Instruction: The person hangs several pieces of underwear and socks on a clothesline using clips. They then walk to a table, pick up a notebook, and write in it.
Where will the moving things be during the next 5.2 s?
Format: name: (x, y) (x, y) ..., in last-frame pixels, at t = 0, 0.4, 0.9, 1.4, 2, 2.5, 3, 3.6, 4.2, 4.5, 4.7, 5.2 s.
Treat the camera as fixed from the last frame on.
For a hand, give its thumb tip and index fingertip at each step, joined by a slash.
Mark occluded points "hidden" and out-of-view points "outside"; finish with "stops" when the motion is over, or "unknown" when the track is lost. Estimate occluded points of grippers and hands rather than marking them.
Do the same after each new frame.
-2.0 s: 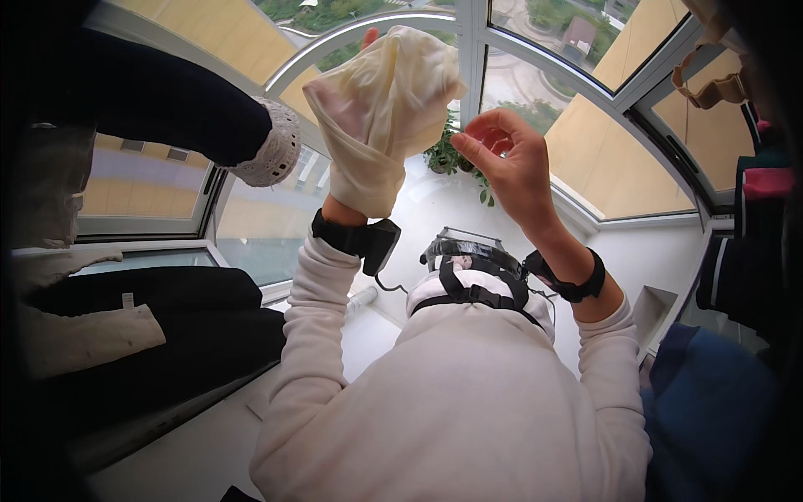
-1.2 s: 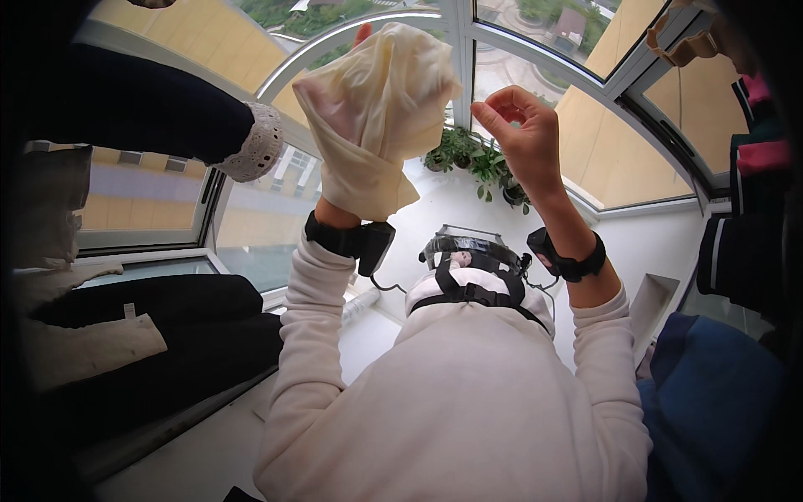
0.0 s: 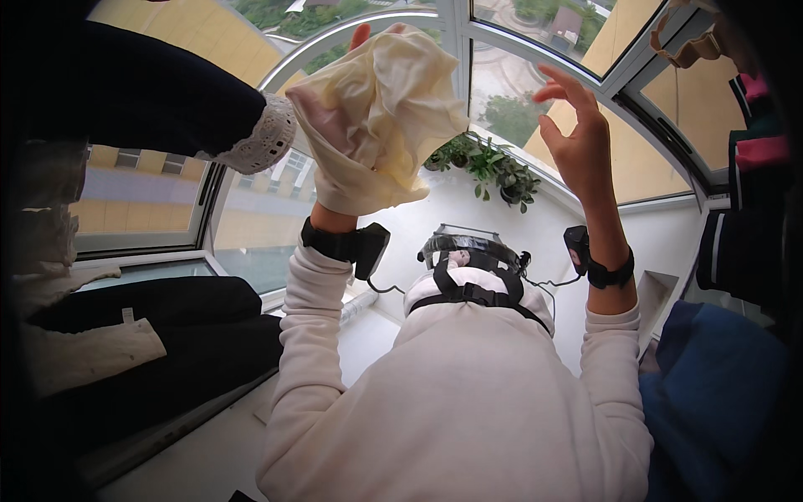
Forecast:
cream underwear briefs: (376, 115) (377, 120) (364, 112) (381, 101) (451, 107) (477, 106) (445, 67) (467, 73) (461, 79) (445, 92) (445, 127) (461, 74)
left hand: (288, 90)/(375, 39) (288, 94)/(371, 41) (405, 96)/(372, 46) (393, 65)/(388, 53) (373, 68)/(429, 61) (402, 103)/(415, 94) (376, 58)/(444, 37) (402, 90)/(400, 80) (346, 45)/(361, 44) (330, 36)/(350, 32) (370, 81)/(376, 68) (340, 65)/(338, 62)
right hand: (540, 114)/(541, 73) (515, 119)/(515, 100) (407, 179)/(412, 158) (415, 126)/(423, 119) (519, 78)/(519, 82) (536, 45)/(520, 44) (508, 102)/(515, 66) outside (577, 46)/(566, 47) (558, 66)/(551, 76) (541, 67)/(548, 71) (595, 27)/(584, 23)

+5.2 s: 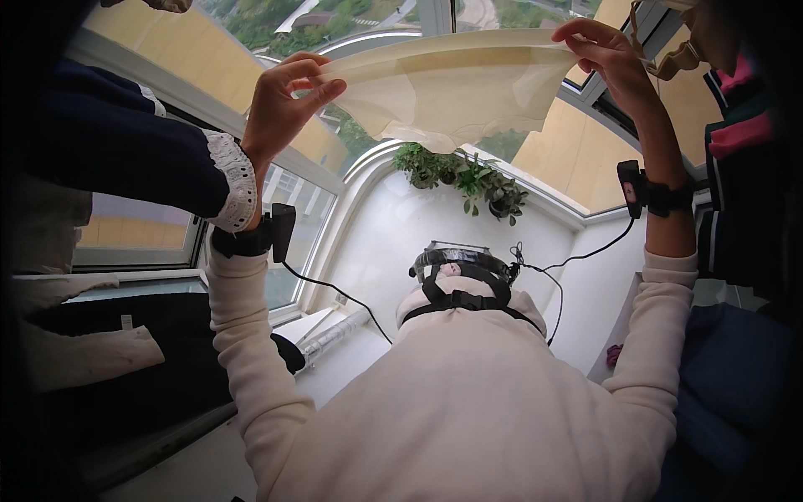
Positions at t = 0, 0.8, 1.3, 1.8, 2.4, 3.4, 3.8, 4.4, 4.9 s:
cream underwear briefs: (445, 90) (448, 120) (431, 95) (432, 89) (326, 97) (407, 95) (508, 49) outside outside
left hand: (334, 84)/(333, 81) (326, 62)/(324, 60) outside outside (320, 3)/outside outside outside unknown
right hand: (569, 39)/(559, 36) (565, 101)/(565, 100) (574, 111)/(574, 111) (589, 116)/(591, 114) unknown

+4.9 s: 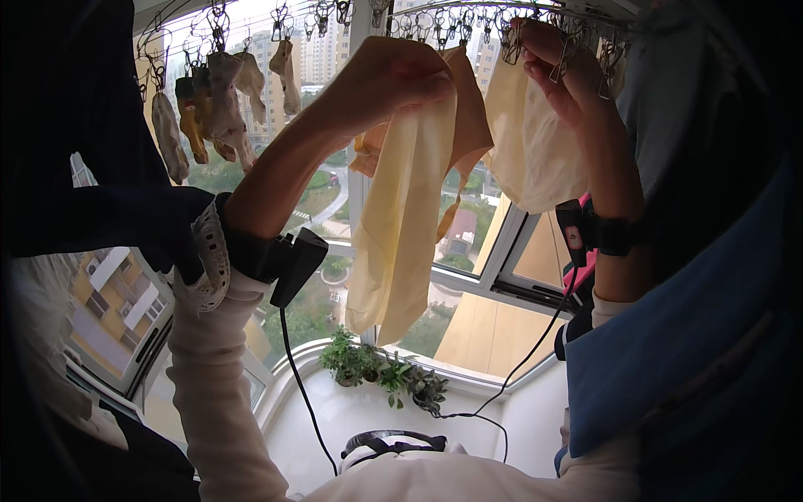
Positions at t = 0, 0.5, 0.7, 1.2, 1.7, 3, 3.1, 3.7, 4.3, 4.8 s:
cream underwear briefs: (401, 220) (417, 190) (404, 187) (393, 190) (391, 167) (442, 190) (453, 179) (528, 151) (538, 195) (460, 183)
rectangular metal clip hanger: (508, 25) (526, 16) (529, 14) (513, 13) (522, 19) (466, 29) (466, 29) (466, 29) (466, 29) (374, 47)
left hand: (450, 86)/(449, 89) (456, 44)/(456, 41) (449, 39)/(449, 37) (427, 28)/(429, 31) (419, 15)/(420, 17) (340, 38)/(350, 40) (334, 43)/(340, 42) (322, 24)/(330, 14) (519, 47)/(511, 15) (488, 40)/(485, 52)
right hand: (536, 38)/(522, 24) (518, 12)/(508, 2) (504, 8)/outside (470, 14)/(466, 17) (446, 27)/(441, 29) (580, 158)/(576, 145) (591, 108)/(591, 98) outside outside/(596, 2) (544, 0)/(547, 7)

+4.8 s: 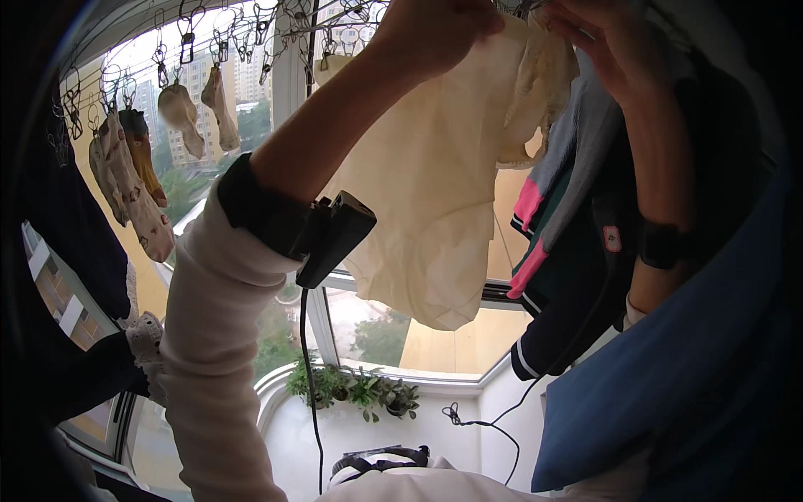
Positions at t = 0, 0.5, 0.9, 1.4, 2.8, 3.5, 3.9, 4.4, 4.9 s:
cream underwear briefs: (420, 182) (426, 169) (422, 166) hidden hidden (555, 107) stops
taupe sock with letter C: hidden hidden hidden hidden (385, 474) (403, 337) (382, 285) (406, 235) (437, 233)
taupe sock with letter C: hidden hidden hidden hidden (381, 477) (400, 346) (374, 296) (360, 268) (327, 257)
left hand: (490, 22)/(485, 33) (525, 36)/(517, 41) (514, 22)/(507, 28) (440, 249)/(444, 231) (394, 452)/(386, 440) (378, 351)/(379, 354) (397, 301)/(370, 272) (359, 264)/(352, 245) (308, 235)/(317, 218)
right hand: outside (568, 7)/(588, 4) outside (545, 300)/(534, 289) (387, 482)/(380, 476) (406, 355)/(404, 333) (400, 301)/(403, 272) (417, 233)/(420, 222) (481, 218)/(470, 194)

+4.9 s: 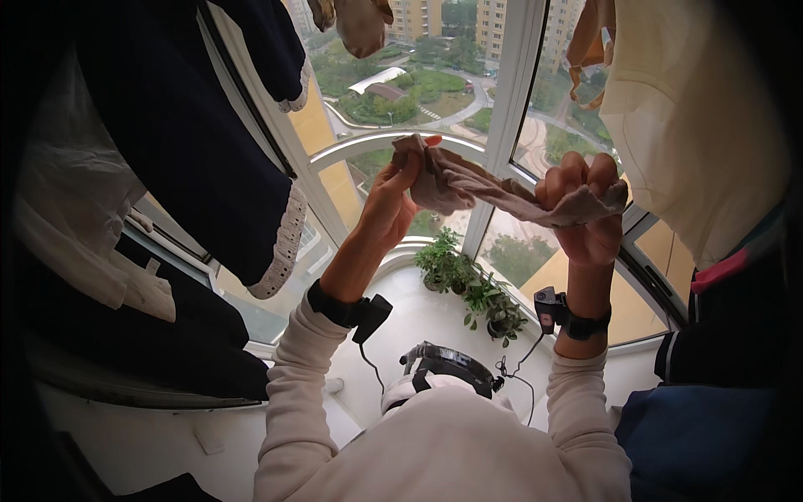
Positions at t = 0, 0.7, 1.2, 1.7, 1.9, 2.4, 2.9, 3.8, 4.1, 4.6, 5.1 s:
taupe sock with letter C: (533, 205) (484, 140) (459, 146) (474, 133) (465, 132) (280, 102) (197, 141) (218, 41) (223, 46) (256, 57) (211, 34)
taupe sock with letter C: (429, 179) (434, 145) (426, 177) (397, 149) (380, 164) (249, 187) (211, 190) (234, 96) (242, 99) (255, 104) (263, 54)
left hand: (413, 155)/(434, 140) (457, 129)/(447, 94) (425, 105)/(439, 92) (420, 81)/(438, 87) (405, 60)/(417, 61) (274, 32)/(276, 31) (210, 43)/(214, 35) outside outside outside outside
right hand: (576, 215)/(575, 181) (481, 112)/(471, 96) (474, 98)/(459, 84) (483, 73)/(473, 51) (467, 62)/(460, 41) outside outside outside outside outside outside

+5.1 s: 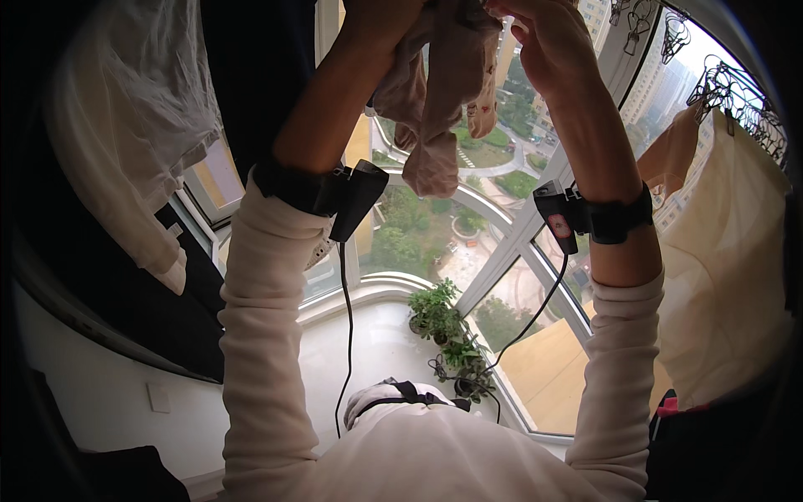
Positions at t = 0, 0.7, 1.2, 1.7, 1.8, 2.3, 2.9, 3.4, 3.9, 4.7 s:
taupe sock with letter C: (401, 85) (467, 151) (550, 215) (584, 162) (574, 162) (569, 119) (532, 127) (534, 120) (537, 103) (502, 188)
wire clip hanger with socks: (621, 13) outside outside outside outside outside outside outside hidden hidden
left hand: outside (547, 62)/outside (595, 134)/(606, 143) (611, 94)/(617, 114) (614, 96)/(620, 115) (598, 62)/(601, 63) (571, 72)/(565, 63) (565, 49)/(572, 42) (579, 39)/(582, 40) (525, 256)/(528, 248)
right hand: outside (569, 177)/(554, 66) (633, 190)/(622, 157) (683, 59)/(684, 56) (681, 46)/(682, 43) (654, 16)/(654, 9) (621, 33)/(626, 39) (608, 30)/(623, 44) (598, 35)/(613, 47) (594, 235)/(585, 230)

